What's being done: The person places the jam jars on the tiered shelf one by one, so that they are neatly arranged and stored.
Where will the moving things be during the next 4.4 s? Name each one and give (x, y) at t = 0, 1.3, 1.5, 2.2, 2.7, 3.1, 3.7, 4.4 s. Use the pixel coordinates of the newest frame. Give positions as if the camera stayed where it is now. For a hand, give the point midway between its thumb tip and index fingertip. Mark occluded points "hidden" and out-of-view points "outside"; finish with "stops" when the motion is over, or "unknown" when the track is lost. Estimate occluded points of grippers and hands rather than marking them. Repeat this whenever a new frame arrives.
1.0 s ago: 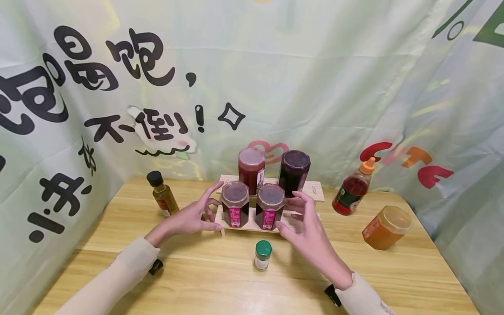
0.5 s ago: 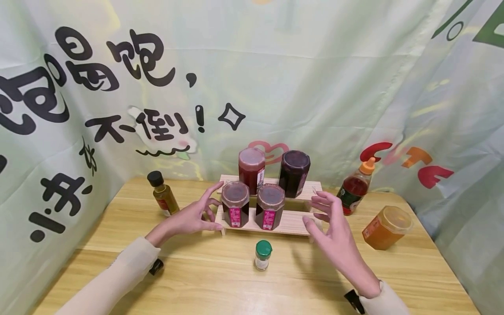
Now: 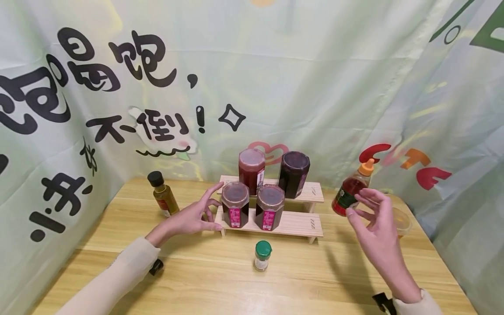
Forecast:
orange jam jar: (393, 226) (393, 226) (386, 230) (384, 227) (382, 230) (376, 232) (357, 230) (324, 220)
right hand: (362, 199) (406, 218) (401, 222) (399, 222) (395, 222) (386, 224) (365, 222) (331, 215)

